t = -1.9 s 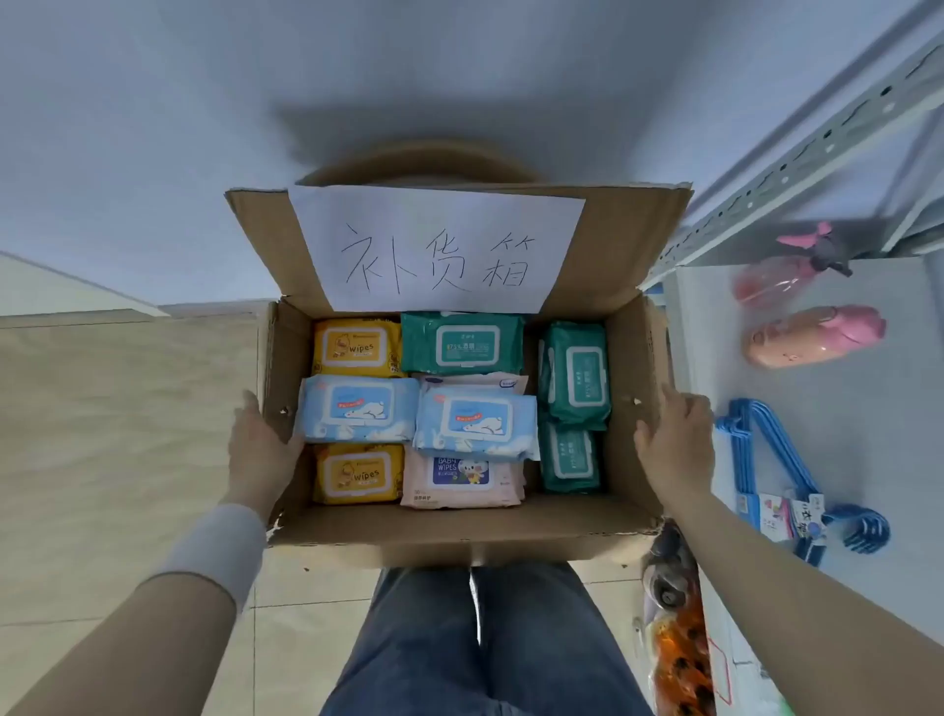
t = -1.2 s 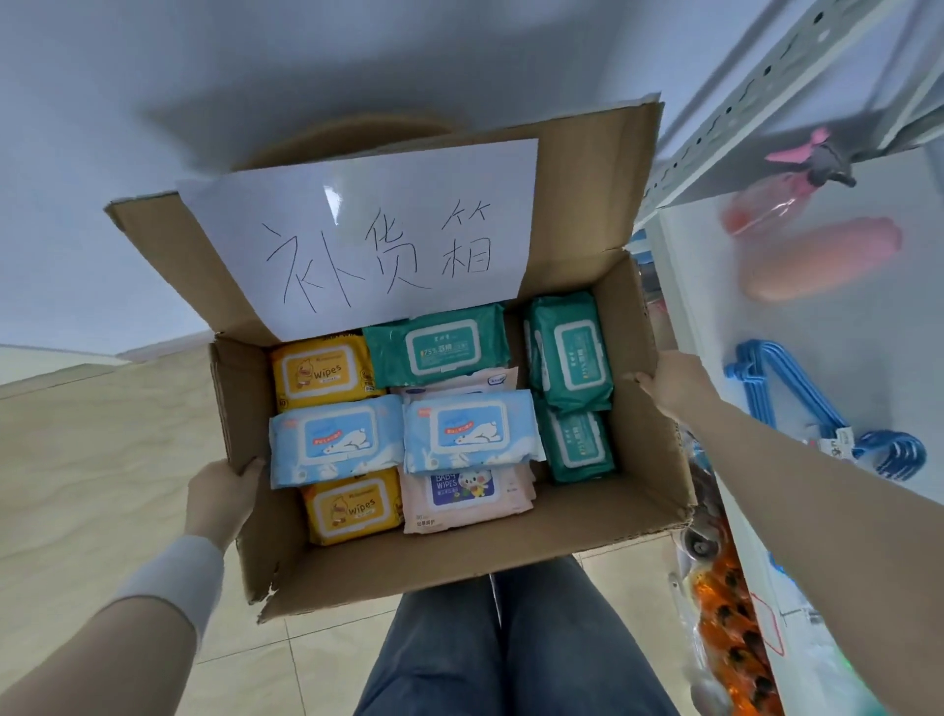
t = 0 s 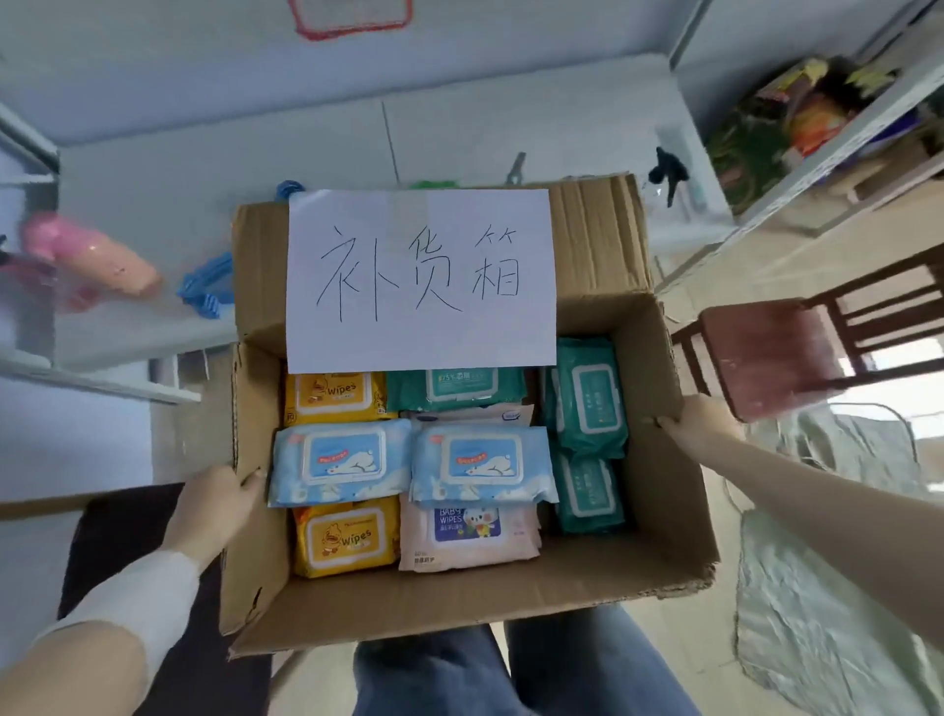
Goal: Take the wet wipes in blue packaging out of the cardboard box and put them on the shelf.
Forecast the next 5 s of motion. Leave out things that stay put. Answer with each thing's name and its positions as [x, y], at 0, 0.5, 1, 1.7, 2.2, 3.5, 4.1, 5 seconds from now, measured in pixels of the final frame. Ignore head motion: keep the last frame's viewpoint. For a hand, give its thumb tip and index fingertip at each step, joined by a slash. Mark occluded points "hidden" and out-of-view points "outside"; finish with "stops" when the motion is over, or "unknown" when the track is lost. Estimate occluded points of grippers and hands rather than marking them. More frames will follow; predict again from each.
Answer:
cardboard box with paper sign: [465, 450] [729, 401] [884, 391] [838, 363] [829, 362] [835, 374] stops
blue wet wipes pack: [341, 462] [341, 462] [341, 462] [341, 462] [341, 462] [848, 283] [832, 288] outside
blue wet wipes pack: [481, 464] [481, 464] [481, 464] [481, 464] [481, 464] [844, 361] [860, 357] outside
left hand: [259, 469]/[247, 505] [555, 316]/[540, 330] [773, 237]/[756, 236] [803, 235]/[788, 231] [794, 245]/[774, 239] [790, 297]/[795, 267] [763, 296]/[764, 280] outside
right hand: [659, 415]/[680, 423] outside outside [918, 489]/[917, 513] [911, 479]/[907, 497] [827, 379]/[820, 409] [831, 373]/[825, 385] outside

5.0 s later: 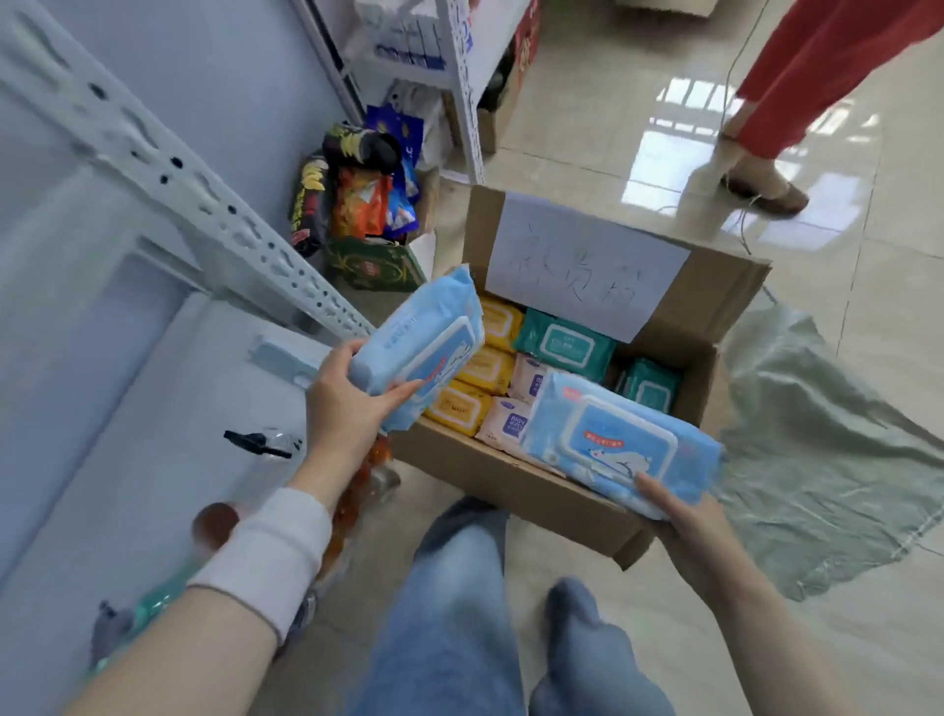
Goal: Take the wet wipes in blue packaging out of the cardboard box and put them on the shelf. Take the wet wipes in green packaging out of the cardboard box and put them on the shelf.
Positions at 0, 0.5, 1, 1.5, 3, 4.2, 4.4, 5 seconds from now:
blue wet wipes pack: [420, 347] outside outside outside outside stops
blue wet wipes pack: [619, 444] [191, 532] outside outside outside stops
green wet wipes pack: [649, 388] [649, 388] [649, 388] [649, 388] [649, 388] [649, 388] [649, 388] [622, 403]
left hand: [421, 383]/[380, 352] outside outside outside outside [553, 369]/[530, 342] [553, 344]/[525, 324] [560, 332]/[546, 318]
right hand: [634, 481]/[622, 465] [315, 550]/[302, 461] outside outside outside/[28, 251] [615, 420]/[645, 448] [623, 418]/[656, 445] [611, 397]/[654, 370]

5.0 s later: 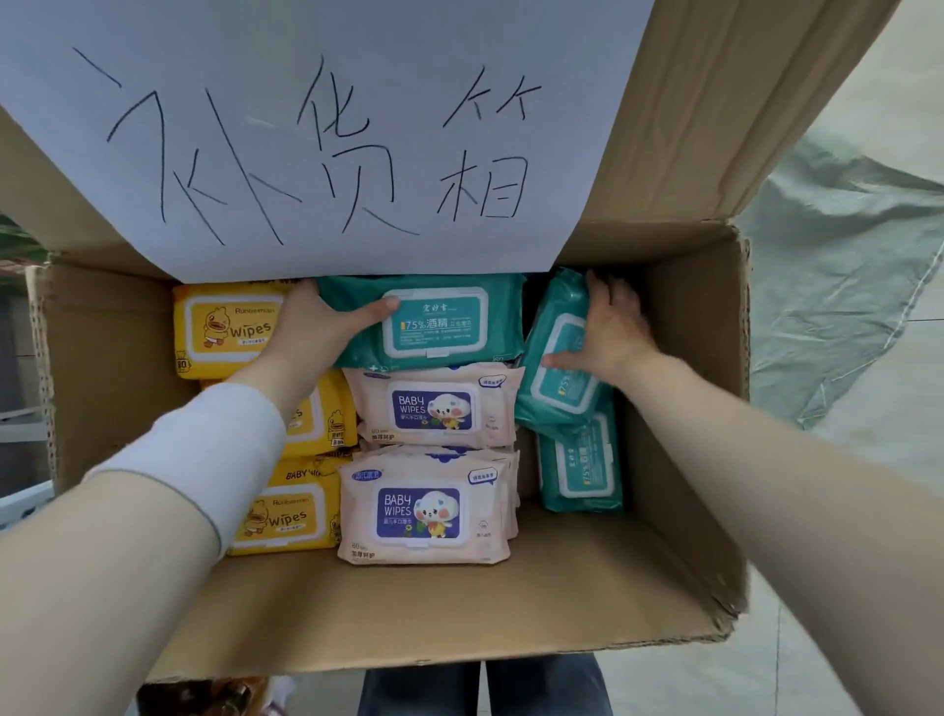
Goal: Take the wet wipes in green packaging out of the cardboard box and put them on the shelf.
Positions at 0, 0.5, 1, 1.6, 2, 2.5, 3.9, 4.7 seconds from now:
green wet wipes pack: [425, 320] [438, 348] [347, 467] hidden hidden hidden hidden hidden
green wet wipes pack: [562, 359] [570, 395] [644, 509] hidden hidden hidden hidden hidden
left hand: [396, 292]/[358, 266] [407, 312]/[376, 299] [301, 450]/[300, 430] unknown
right hand: [539, 360]/[593, 271] [551, 403]/[612, 378] [638, 524]/[707, 481] unknown

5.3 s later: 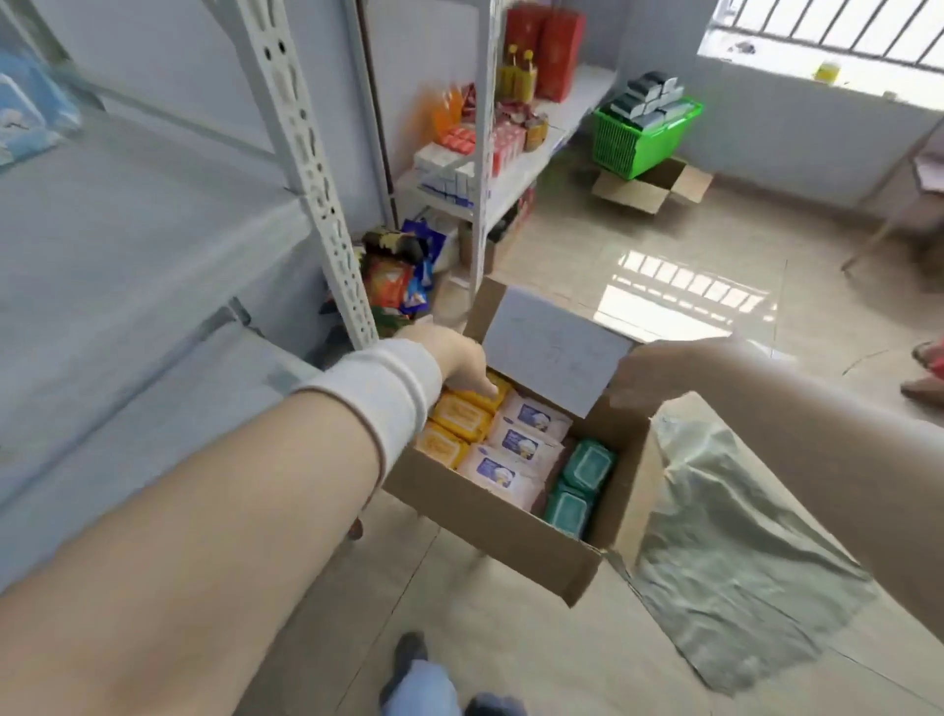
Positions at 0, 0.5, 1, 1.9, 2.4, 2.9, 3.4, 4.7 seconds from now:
green wet wipes pack: [566, 512] [566, 512] [566, 512] [570, 516] [567, 499] [568, 473] [264, 684] outside
green wet wipes pack: [588, 466] [588, 466] [588, 466] [590, 467] [590, 457] [612, 416] [481, 482] outside
left hand: [498, 391]/[465, 385] [571, 460]/[547, 463] [605, 492]/[578, 492] [579, 526]/[548, 523] [577, 501]/[554, 505] [571, 475]/[544, 483] outside outside
right hand: [613, 393]/[622, 375] [650, 453]/[651, 443] [626, 449]/[616, 421] [603, 458]/[580, 447] [598, 457]/[592, 438] [623, 417]/[621, 405] [519, 471]/[484, 454] outside

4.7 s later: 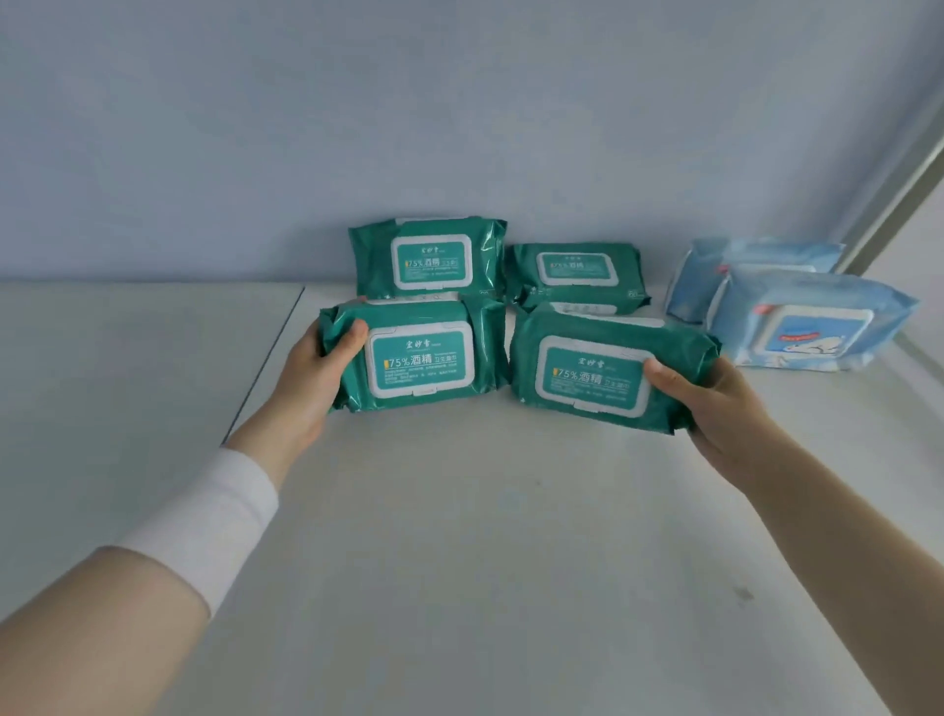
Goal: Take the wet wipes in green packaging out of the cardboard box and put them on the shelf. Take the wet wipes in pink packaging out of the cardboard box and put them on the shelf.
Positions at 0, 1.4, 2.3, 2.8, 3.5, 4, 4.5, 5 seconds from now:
green wet wipes pack: [415, 353] hidden hidden hidden hidden [417, 295] stops
green wet wipes pack: [608, 369] hidden hidden hidden hidden [570, 298] stops
pink baby wipes pack: outside outside outside outside outside hidden [212, 674] [222, 299]
pink baby wipes pack: outside outside outside outside outside outside outside [80, 303]
left hand: [363, 319]/[368, 303] outside outside outside outside outside outside [54, 261]/[38, 268]

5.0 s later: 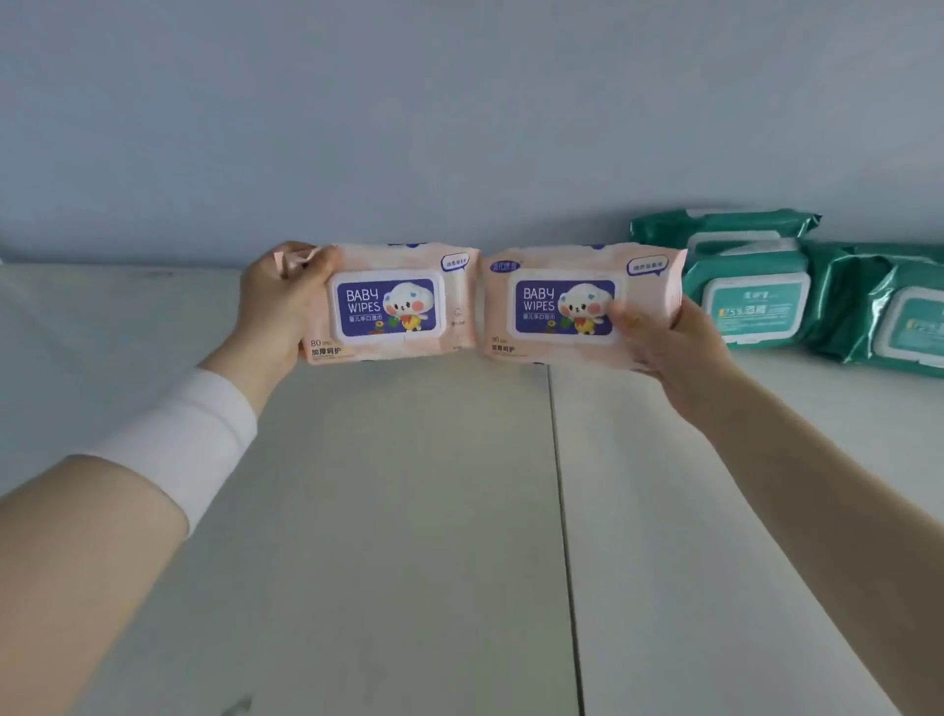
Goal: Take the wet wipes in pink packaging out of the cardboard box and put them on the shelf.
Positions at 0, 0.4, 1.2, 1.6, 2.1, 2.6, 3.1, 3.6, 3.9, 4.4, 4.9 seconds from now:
pink baby wipes pack: [578, 306] [541, 275] [550, 286] stops
pink baby wipes pack: [388, 303] [408, 263] [400, 244] stops
pink baby wipes pack: outside outside outside outside outside outside outside outside outside hidden [414, 624]
left hand: [333, 249]/[325, 258] [356, 214]/[349, 218] outside unknown
right hand: [603, 303]/[616, 287] [568, 269]/[606, 234] outside unknown

